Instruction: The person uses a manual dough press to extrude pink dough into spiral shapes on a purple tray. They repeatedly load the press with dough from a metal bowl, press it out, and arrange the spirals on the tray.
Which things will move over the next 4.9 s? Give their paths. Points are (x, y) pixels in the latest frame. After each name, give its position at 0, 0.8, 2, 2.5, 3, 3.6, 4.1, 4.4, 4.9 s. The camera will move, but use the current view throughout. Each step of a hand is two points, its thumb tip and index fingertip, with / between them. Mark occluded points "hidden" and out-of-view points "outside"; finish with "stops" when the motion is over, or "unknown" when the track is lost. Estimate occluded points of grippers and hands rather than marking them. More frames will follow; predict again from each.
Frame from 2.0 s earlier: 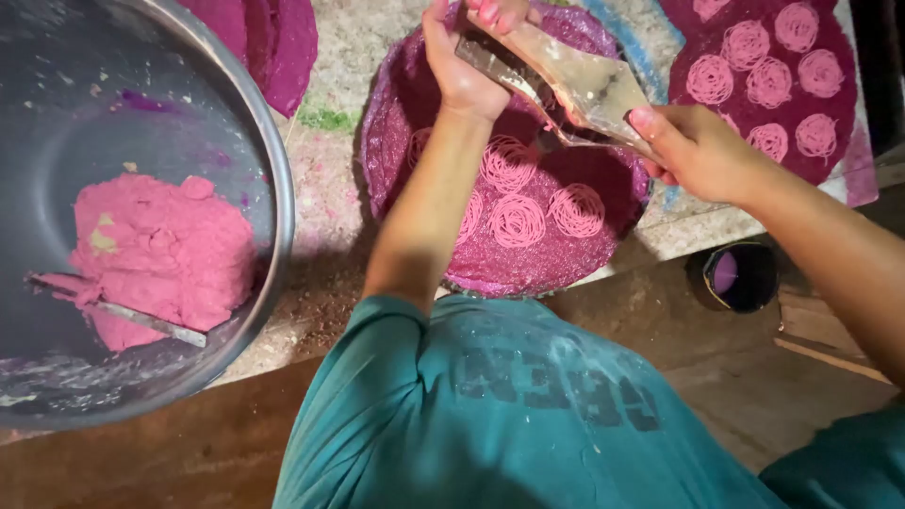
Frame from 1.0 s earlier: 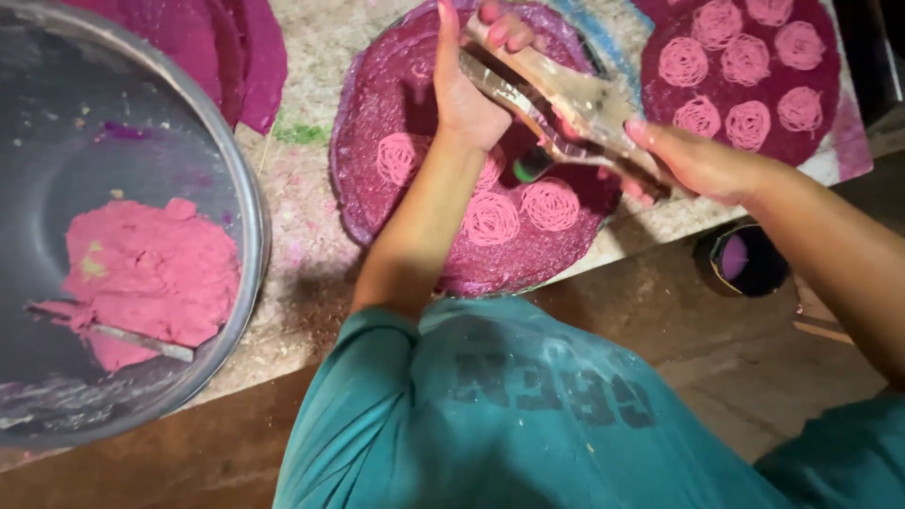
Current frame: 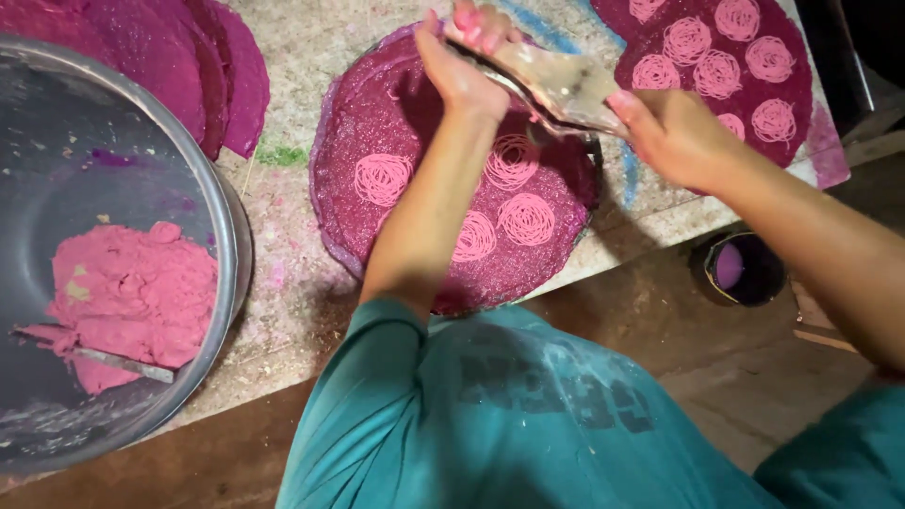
wooden dough press barrel half with green nozzle: (544, 119) (553, 140) (203, 331) outside outside outside outside outside outside
wooden dough press plunger half: (568, 85) (584, 120) (273, 375) outside outside outside outside outside outside
thin flat dough spatula: (102, 356) (102, 356) (102, 356) (102, 356) (102, 356) (52, 364) (13, 370) outside outside
left hand: (430, 11)/(462, 31) (451, 66)/(507, 103) (347, 354)/(372, 286) outside outside outside outside outside outside
right hand: (621, 96)/(633, 138) (635, 140)/(629, 179) (350, 360)/(332, 217) outside outside (7, 302)/outside (19, 395)/(36, 366) outside/(11, 359) outside

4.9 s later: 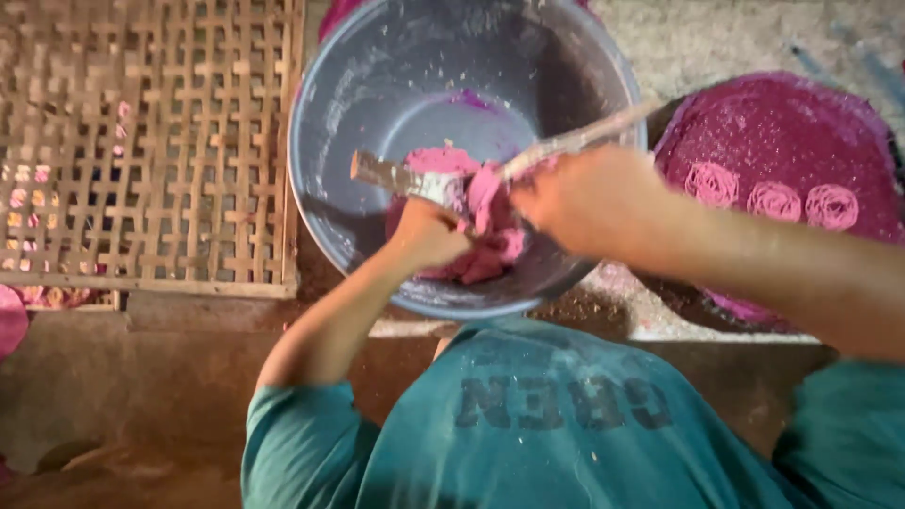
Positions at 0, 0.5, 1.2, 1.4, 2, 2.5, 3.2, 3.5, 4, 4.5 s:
wooden dough press barrel half with green nozzle: (464, 195) (442, 204) (436, 177) (432, 196) (406, 176) (370, 146) (376, 117) (361, 123) (678, 249) (896, 253)
wooden dough press plunger half: (544, 156) (532, 166) (504, 122) (498, 145) (445, 102) (401, 54) (372, 26) (395, 13) outside outside
thin flat dough spatula: (511, 232) (492, 218) (502, 192) (505, 186) (514, 162) (489, 128) (458, 168) (471, 233) stops
left hand: (481, 234)/(479, 214) (460, 245)/(454, 179) (470, 205)/(463, 162) (454, 202)/(438, 151) (445, 185)/(414, 122) (411, 152)/(410, 127) (391, 104)/(318, 48) (402, 149)/(391, 130) (706, 285)/(718, 248) (903, 281)/outside
right hand: (544, 211)/(539, 195) (579, 194)/(551, 186) (529, 182)/(511, 167) (535, 197)/(518, 183) (592, 180)/(562, 147) (554, 164)/(532, 127) (484, 193)/(468, 159) (507, 186)/(498, 128) outside outside

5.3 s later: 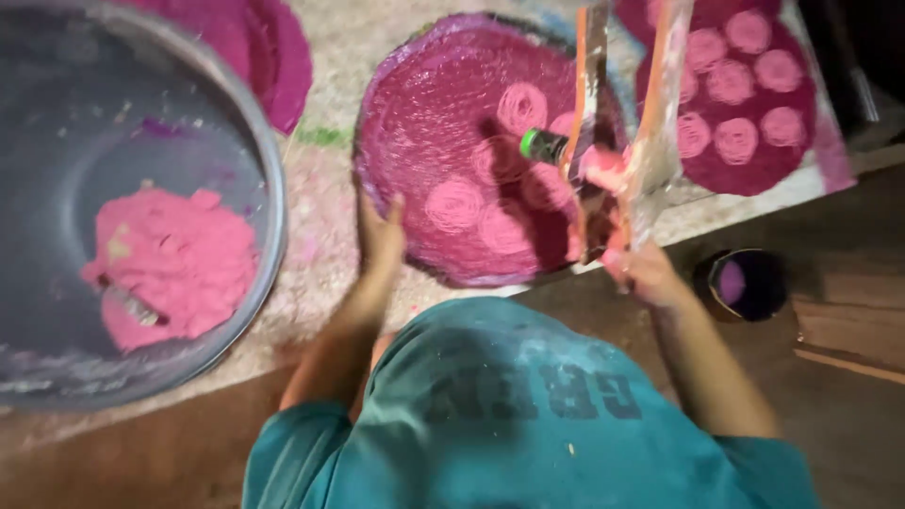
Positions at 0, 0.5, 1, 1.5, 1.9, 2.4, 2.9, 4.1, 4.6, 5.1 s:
wooden dough press barrel half with green nozzle: (583, 158) (456, 237) (441, 198) (448, 193) (441, 197) (460, 177) (480, 132) (459, 141) (473, 135) (484, 124)
wooden dough press plunger half: (648, 158) (507, 202) (477, 172) (481, 159) (469, 165) (497, 151) (522, 120) (482, 111) (495, 102) (502, 92)
round purple tray: (488, 148) (468, 167) (468, 167) (468, 167) (468, 167) (468, 167) (484, 176) (488, 166) stops
left hand: (399, 198)/(365, 174) (321, 142)/(400, 84) (332, 103)/(357, 105) (325, 95)/(357, 98) (313, 90)/(347, 97) (399, 128)/(424, 130) (395, 226)/(398, 204) (356, 45)/(384, 55) (362, 36)/(391, 46) (375, 22)/(402, 33)
right hand: (625, 253)/(583, 210) (554, 224)/(512, 246) (520, 190)/(528, 239) (524, 178)/(538, 227) (511, 182)/(526, 234) (533, 169)/(538, 201) (556, 162)/(528, 176) (518, 118)/(531, 166) (533, 103)/(550, 153) (538, 94)/(551, 141)

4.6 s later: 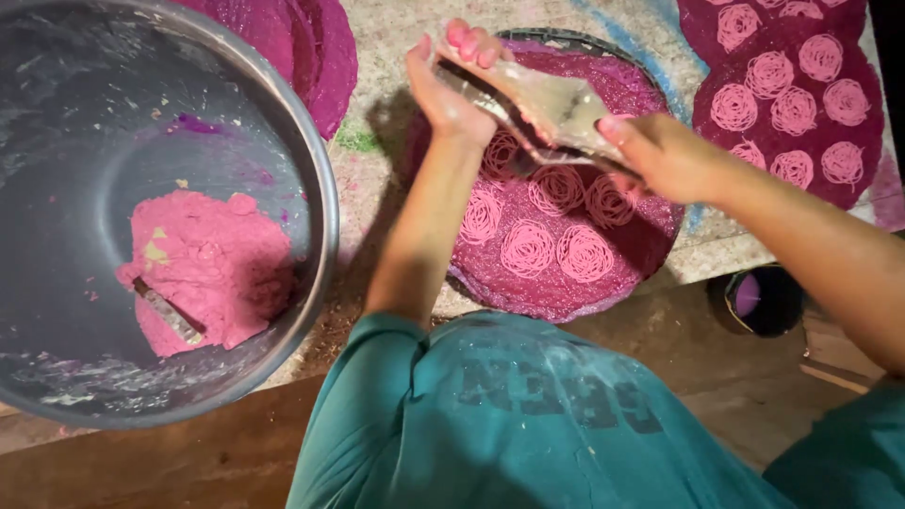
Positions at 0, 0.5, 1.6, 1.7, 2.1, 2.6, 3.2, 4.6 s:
wooden dough press barrel half with green nozzle: (534, 144) (546, 133) (656, 109) (669, 120) (680, 120) (247, 355) outside outside
wooden dough press plunger half: (563, 110) (570, 100) (699, 98) (712, 111) (730, 104) (337, 347) (74, 369) outside
thin flat dough spatula: (165, 310) (165, 310) (165, 310) (165, 310) (165, 310) (165, 310) hidden outside
small misshapen pink dough spiral: (501, 156) (501, 156) (511, 162) (498, 158) (167, 250) hidden hidden hidden
left hand: (424, 31)/(455, 44) (438, 16)/(467, 30) (503, 167)/(509, 142) (493, 165)/(497, 154) (179, 240)/(167, 202) (325, 294)/(302, 224) outside outside
right hand: (607, 116)/(614, 167) (611, 105)/(614, 153) (720, 160)/(655, 165) (735, 173)/(666, 172) (751, 169)/(673, 180) (393, 352)/(357, 250) (85, 359)/(82, 295) (63, 244)/(44, 219)

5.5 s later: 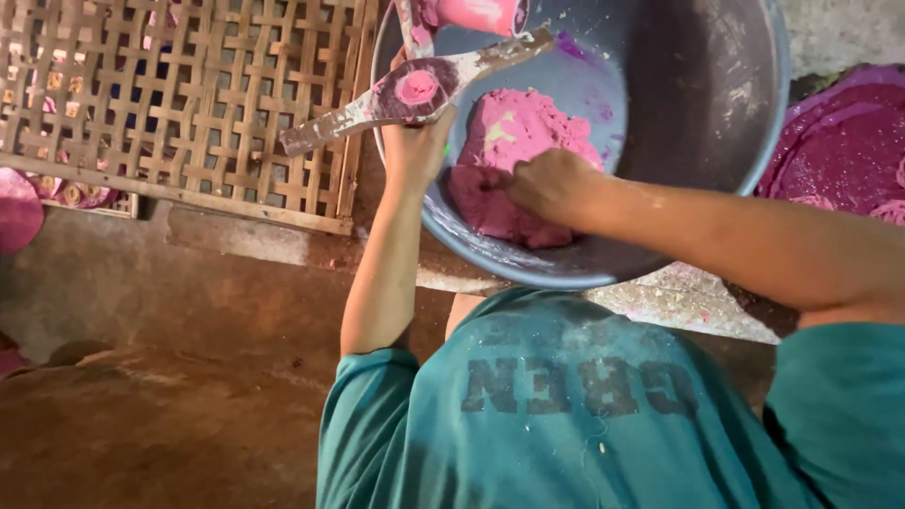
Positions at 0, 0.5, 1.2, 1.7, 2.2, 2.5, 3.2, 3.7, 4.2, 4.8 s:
wooden dough press barrel half with green nozzle: (416, 89) (473, 153) (495, 163) (481, 142) (472, 160) (490, 153) (438, 110) (468, 97) (425, 42) outside
wooden dough press plunger half: (431, 11) (530, 71) (575, 84) (567, 69) (562, 96) (575, 95) (478, 25) outside outside outside
thin flat dough spatula: (553, 145) (608, 151) (575, 158) (603, 139) (572, 158) (577, 168) (593, 116) (545, 95) (541, 228) (541, 228)
left hand: (456, 100)/(418, 44) (492, 158)/(485, 69) (530, 169)/(534, 119) (509, 169)/(504, 117) (502, 158)/(518, 114) (530, 169)/(524, 102) (468, 132)/(464, 92) (481, 100)/(417, 6) (467, 83)/(465, 61) outside
right hand: (524, 200)/(523, 184) (668, 176)/(638, 156) (617, 175)/(600, 150) (722, 158)/(696, 146) (690, 187)/(671, 173) (650, 179)/(609, 158) (667, 167)/(634, 138) (581, 157)/(571, 122) (586, 209)/(564, 163) outside

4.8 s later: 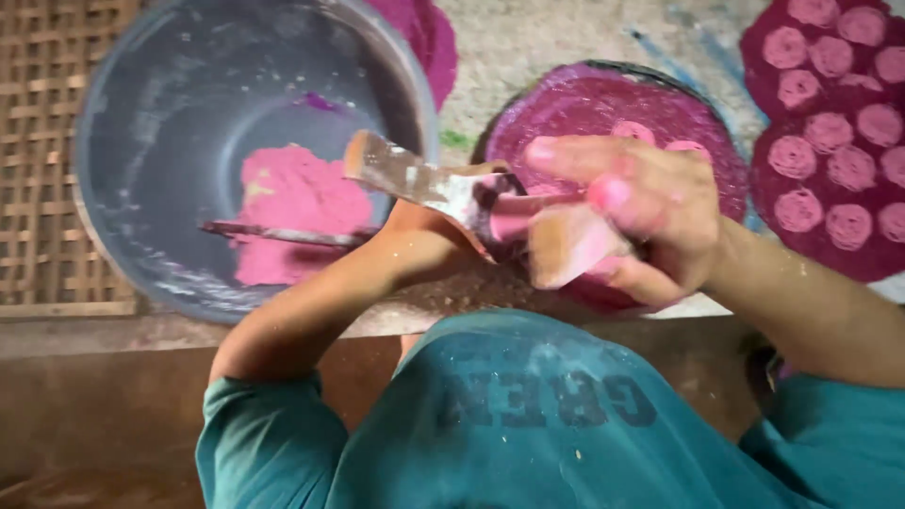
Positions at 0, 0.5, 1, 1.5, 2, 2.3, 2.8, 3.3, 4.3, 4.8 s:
wooden dough press barrel half with green nozzle: (488, 209) (666, 125) (646, 138) (627, 123) (626, 110) (638, 123) (630, 115) (689, 77) (622, 156) (604, 141)
wooden dough press plunger half: (580, 238) (763, 100) (699, 108) (676, 98) (673, 86) (683, 93) (668, 95) (744, 66) (662, 129) (631, 112)
round purple tray: (615, 184) (615, 184) (615, 184) (615, 184) (615, 184) (615, 184) (615, 184) (635, 184) (656, 177) (656, 177)
left hand: (511, 263)/(520, 195) (677, 166)/(684, 104) (568, 29)/(601, 17) (548, 20)/(579, 19) outside/(576, 7) (562, 16)/(583, 18) (570, 76)/(604, 112) (544, 89)/(536, 51) (526, 36)/(574, 41) (512, 45)/(536, 58)
right hand: (603, 249)/(600, 173) (820, 156)/(736, 147) (738, 138)/(705, 199) (706, 124)/(696, 179) (706, 112)/(698, 173) (723, 114)/(703, 167) (710, 116)/(706, 155) (793, 101)/(723, 139) (699, 140)/(676, 201) (666, 125)/(673, 175)

